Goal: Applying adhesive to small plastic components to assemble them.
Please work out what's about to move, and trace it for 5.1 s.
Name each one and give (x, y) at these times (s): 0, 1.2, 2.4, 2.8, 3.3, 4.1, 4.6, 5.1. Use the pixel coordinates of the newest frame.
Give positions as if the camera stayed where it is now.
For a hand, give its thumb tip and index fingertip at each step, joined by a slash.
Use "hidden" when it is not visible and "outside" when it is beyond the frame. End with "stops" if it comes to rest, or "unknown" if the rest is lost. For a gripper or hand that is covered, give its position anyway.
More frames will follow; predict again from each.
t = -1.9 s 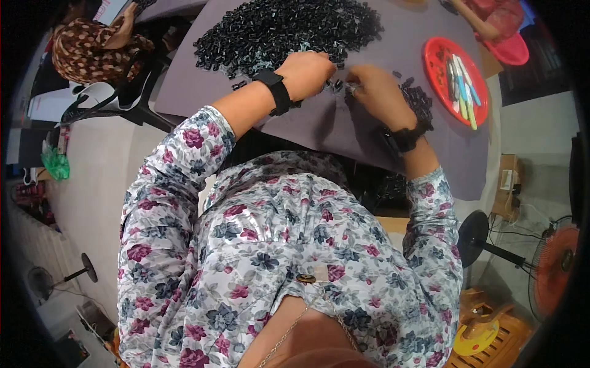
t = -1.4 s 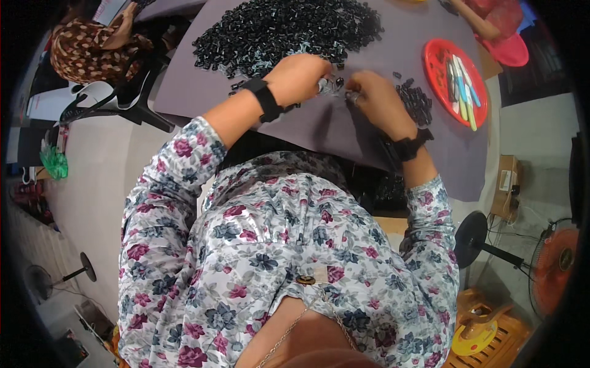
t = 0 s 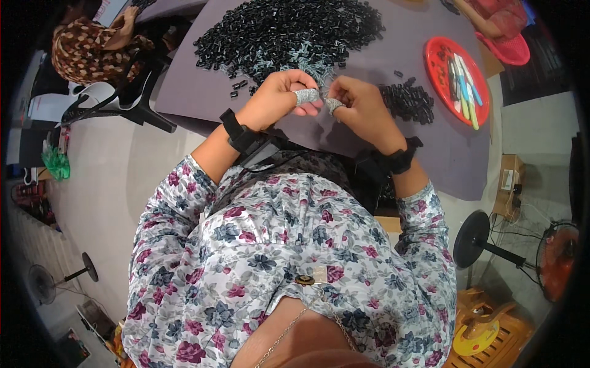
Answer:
small black plastic piece: (322, 97) (322, 95) (314, 98) (316, 90) (317, 88) (322, 95) (325, 105) (326, 119)
left hand: (307, 95)/(318, 92) (310, 96)/(319, 93) (306, 99)/(310, 99) (307, 88)/(311, 89) (306, 86)/(310, 86) (310, 95)/(315, 94) (309, 101)/(319, 103) (314, 117)/(319, 117)
right hand: (335, 105)/(334, 97) (330, 103)/(327, 97) (350, 80)/(345, 72) (344, 91)/(338, 87) (331, 85)/(327, 80) (334, 98)/(325, 91) (326, 111)/(317, 96) (326, 129)/(318, 111)

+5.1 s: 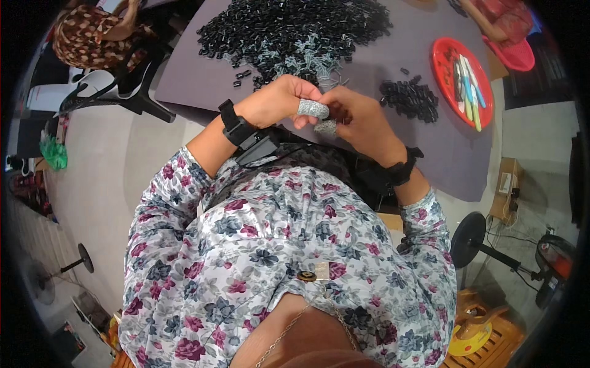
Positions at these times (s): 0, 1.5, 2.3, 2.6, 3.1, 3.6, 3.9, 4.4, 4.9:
small black plastic piece: (331, 112) hidden (399, 92) hidden hidden hidden hidden hidden hidden
small black plastic piece: hidden hidden hidden (311, 81) (315, 85) (319, 86) (322, 93) (324, 97) (320, 99)
left hand: (318, 110)/(323, 111) (324, 123)/(325, 132) (284, 89)/(298, 83) (288, 98)/(303, 91) (291, 100)/(305, 93) (304, 88)/(317, 83) (309, 92)/(322, 88) (303, 99)/(326, 93) (303, 105)/(322, 96)
right hand: (330, 123)/(323, 103) (329, 131)/(335, 121) (405, 105)/(405, 91) (361, 89)/(356, 83) (360, 99)/(353, 89) (346, 98)/(340, 90) (336, 97)/(330, 85) (334, 101)/(328, 83) (329, 104)/(322, 85)

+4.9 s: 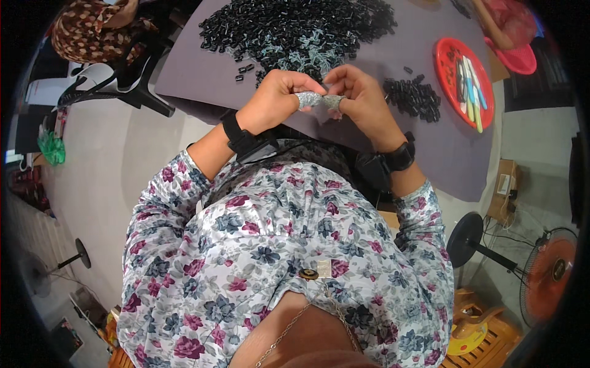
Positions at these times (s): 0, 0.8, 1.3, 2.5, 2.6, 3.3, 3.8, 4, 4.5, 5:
small black plastic piece: (323, 97) (304, 80) (315, 80) (318, 104) (318, 104) (361, 97) (387, 94) (397, 93) hidden hidden
left hand: (305, 101)/(325, 93) (293, 80)/(303, 76) (302, 81)/(312, 75) (304, 99)/(320, 83) (304, 99)/(321, 83) (314, 117)/(330, 95) (312, 93)/(323, 77) (284, 75)/(293, 65) (292, 88)/(306, 82) (290, 88)/(305, 80)
right hand: (332, 102)/(325, 83) (331, 69)/(320, 57) (335, 89)/(324, 80) (324, 112)/(310, 96) (324, 112)/(311, 96) (322, 124)/(326, 111) (340, 118)/(352, 112) (389, 100)/(398, 94) (350, 97)/(346, 88) (356, 99)/(354, 90)

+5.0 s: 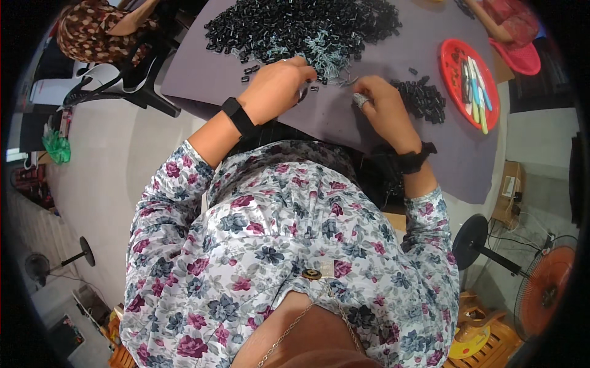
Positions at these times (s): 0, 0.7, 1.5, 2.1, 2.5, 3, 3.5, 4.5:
small black plastic piece: hidden (324, 82) (328, 95) (315, 86) (316, 83) (324, 80) (327, 88) (329, 103)
left hand: (296, 89)/(311, 80) (305, 86)/(322, 78) (317, 92)/(325, 91) (304, 84)/(311, 84) (306, 81)/(312, 81) (313, 78)/(318, 78) (317, 86)/(323, 85) (317, 97)/(328, 85)
right hand: (362, 100)/(360, 90) (357, 103)/(353, 94) (333, 100)/(330, 88) (370, 58)/(363, 48) (363, 62)/(361, 56) (342, 95)/(337, 88) (343, 99)/(337, 82) (337, 112)/(324, 96)

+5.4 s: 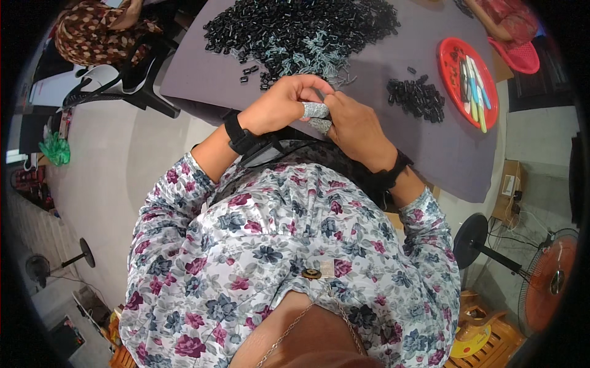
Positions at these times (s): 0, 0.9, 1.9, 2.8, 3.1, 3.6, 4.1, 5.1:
left hand: (317, 112)/(332, 94) (273, 91)/(278, 83) (283, 87)/(300, 80) (288, 95)/(302, 86) (287, 97)/(301, 89) (291, 94)/(304, 89) (289, 97)/(306, 92) (305, 89)/(322, 79)
right hand: (327, 123)/(331, 109) (410, 93)/(414, 84) (367, 106)/(360, 95) (368, 104)/(361, 86) (367, 104)/(362, 88) (365, 107)/(365, 98) (363, 102)/(359, 92) (362, 94)/(356, 85)

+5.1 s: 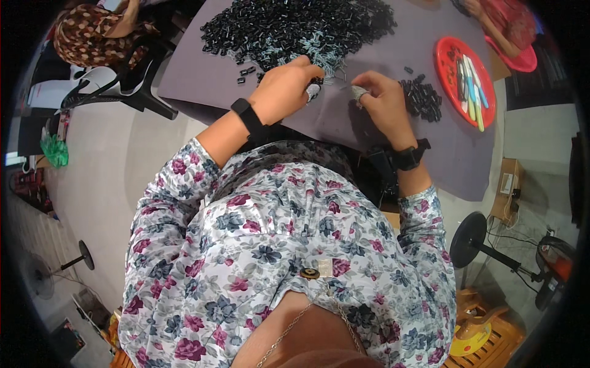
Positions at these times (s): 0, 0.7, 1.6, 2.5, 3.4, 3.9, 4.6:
small black plastic piece: hidden hidden (336, 84) (330, 77) (336, 87) (337, 83) (303, 81)
left hand: (302, 89)/(319, 78) (301, 87)/(317, 77) (324, 87)/(334, 84) (316, 82)/(325, 81) (326, 83)/(333, 83) (327, 80)/(333, 80) (293, 76)/(299, 77)
right hand: (359, 93)/(354, 84) (363, 93)/(356, 85) (358, 89)/(353, 79) (361, 90)/(358, 83) (345, 92)/(343, 86) (342, 92)/(346, 83) (322, 100)/(320, 97)

